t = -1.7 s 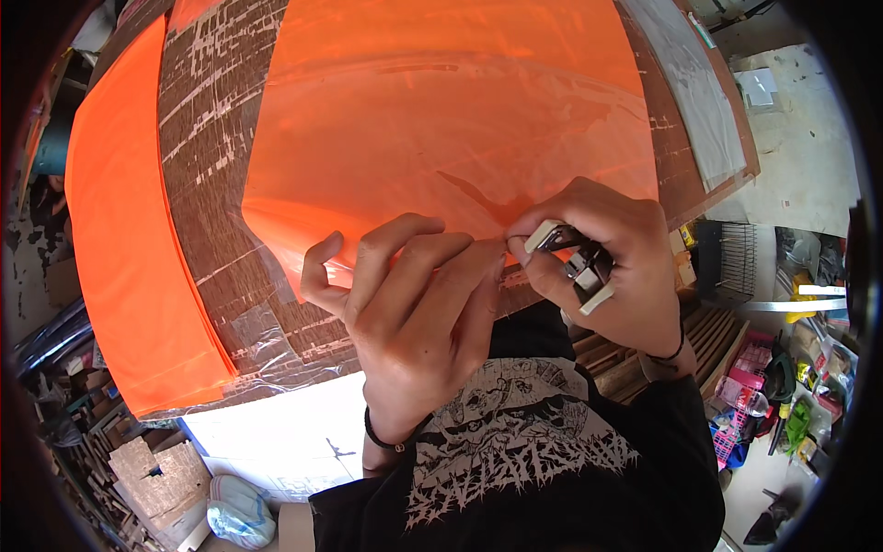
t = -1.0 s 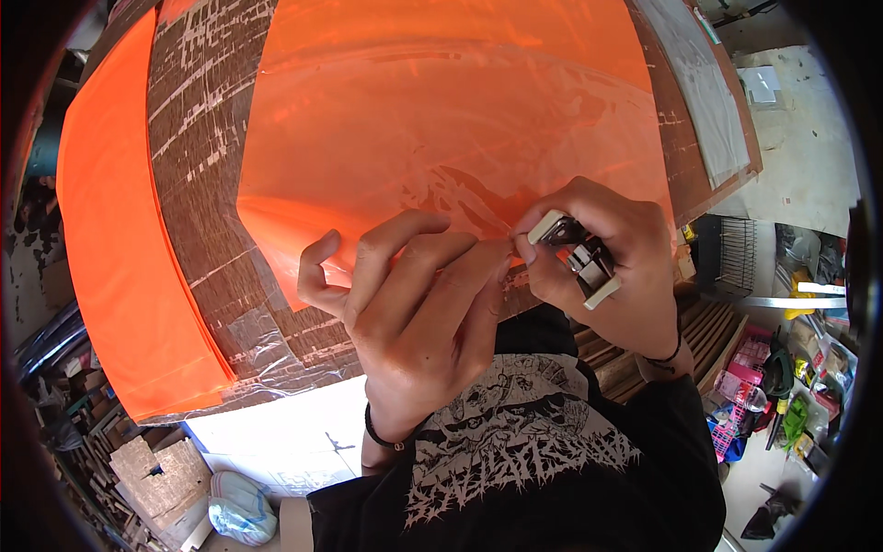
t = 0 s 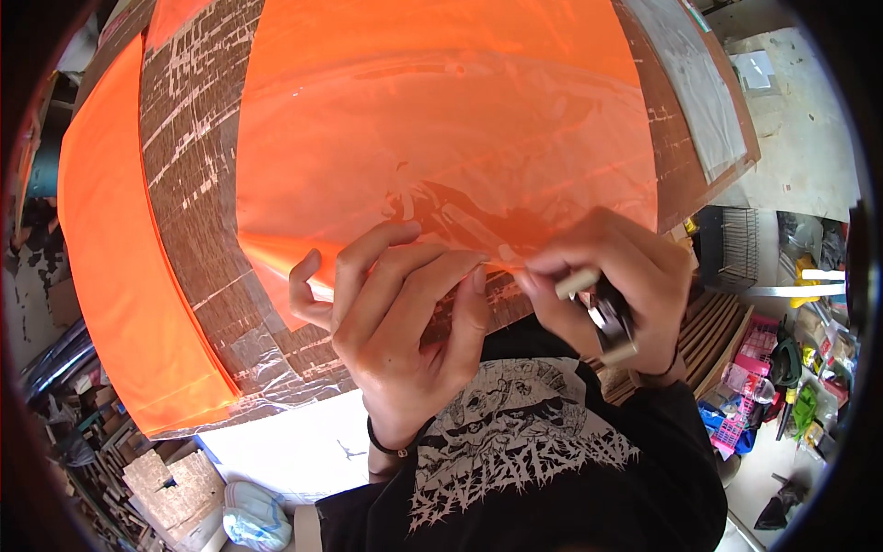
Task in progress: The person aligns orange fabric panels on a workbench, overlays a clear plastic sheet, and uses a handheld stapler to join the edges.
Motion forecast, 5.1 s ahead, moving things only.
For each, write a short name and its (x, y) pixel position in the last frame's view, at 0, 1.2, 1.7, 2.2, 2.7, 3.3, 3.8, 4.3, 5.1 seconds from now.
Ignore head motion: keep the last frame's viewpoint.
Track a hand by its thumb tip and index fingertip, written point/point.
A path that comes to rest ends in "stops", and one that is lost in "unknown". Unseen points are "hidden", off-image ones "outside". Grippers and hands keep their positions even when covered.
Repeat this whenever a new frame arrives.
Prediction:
small handheld stapler: (603, 312) (571, 301) (573, 289) (554, 300) (561, 269) (521, 288) (564, 253) (515, 280) (533, 259)
right hand: (531, 282)/(541, 258) (518, 269)/(505, 239) (523, 257)/(505, 237) (517, 271)/(488, 241) (514, 260)/(486, 229) (506, 269)/(462, 238) (521, 247)/(493, 218) (503, 264)/(464, 233) (516, 254)/(476, 223)

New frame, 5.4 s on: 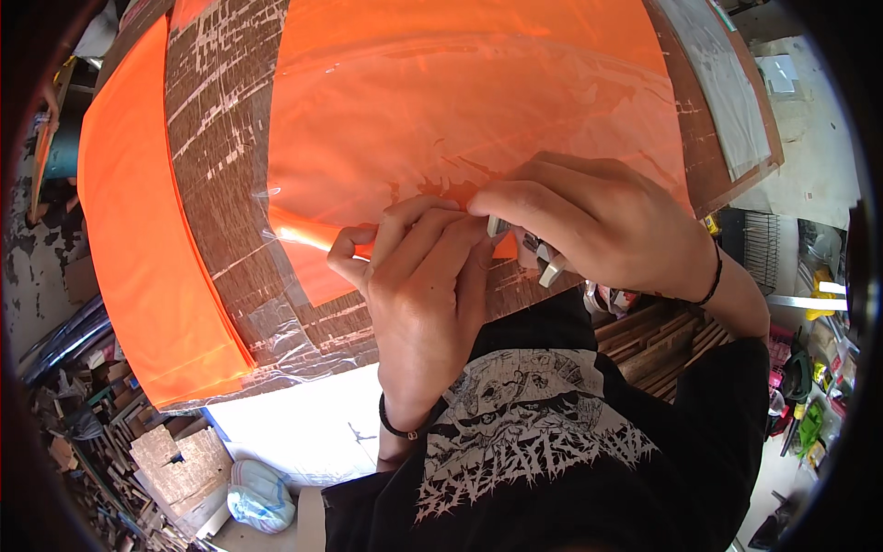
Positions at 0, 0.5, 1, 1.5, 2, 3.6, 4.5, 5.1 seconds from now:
small handheld stapler: (530, 247) (597, 191) (538, 239) (588, 170) (586, 187) (707, 256) (700, 267) (702, 264)
orange fabric panel: (472, 110) (470, 108) (470, 113) (469, 113) (477, 106) (490, 138) (487, 144) (501, 158)
clear plastic sheet: (477, 144) (475, 145) (476, 146) (475, 147) (484, 140) (505, 176) (500, 184) (520, 193)
left hand: (478, 236)/(480, 228) (489, 230)/(490, 223) (485, 235)/(485, 227) (488, 231)/(489, 222) (493, 230)/(488, 221) (479, 320)/(490, 315) (480, 317)/(490, 314) (533, 340)/(525, 343)
right hand: (522, 248)/(496, 199) (568, 183)/(540, 152) (537, 230)/(503, 203) (545, 200)/(535, 162) (545, 206)/(537, 172) (696, 218)/(689, 224) (684, 235)/(681, 230) (691, 231)/(688, 230)

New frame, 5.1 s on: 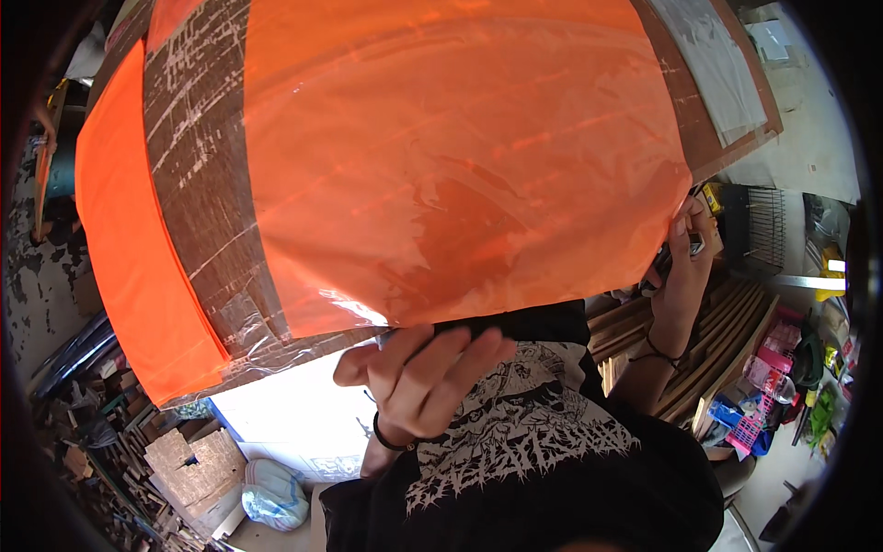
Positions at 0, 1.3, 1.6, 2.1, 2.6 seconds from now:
small handheld stapler: (694, 241) (566, 230) (564, 225) (725, 145) (710, 196)
orange fabric panel: (459, 141) (462, 146) (458, 142) (456, 123) (448, 97)
left hand: (496, 329)/(483, 332) (480, 310)/(497, 297) (491, 310)/(498, 295) (503, 310)/(502, 291) (440, 324)/(447, 302)
right hand: (678, 205)/(676, 204) (536, 238)/(523, 218) (526, 248)/(519, 222) (679, 127)/(683, 119) (684, 179)/(698, 152)

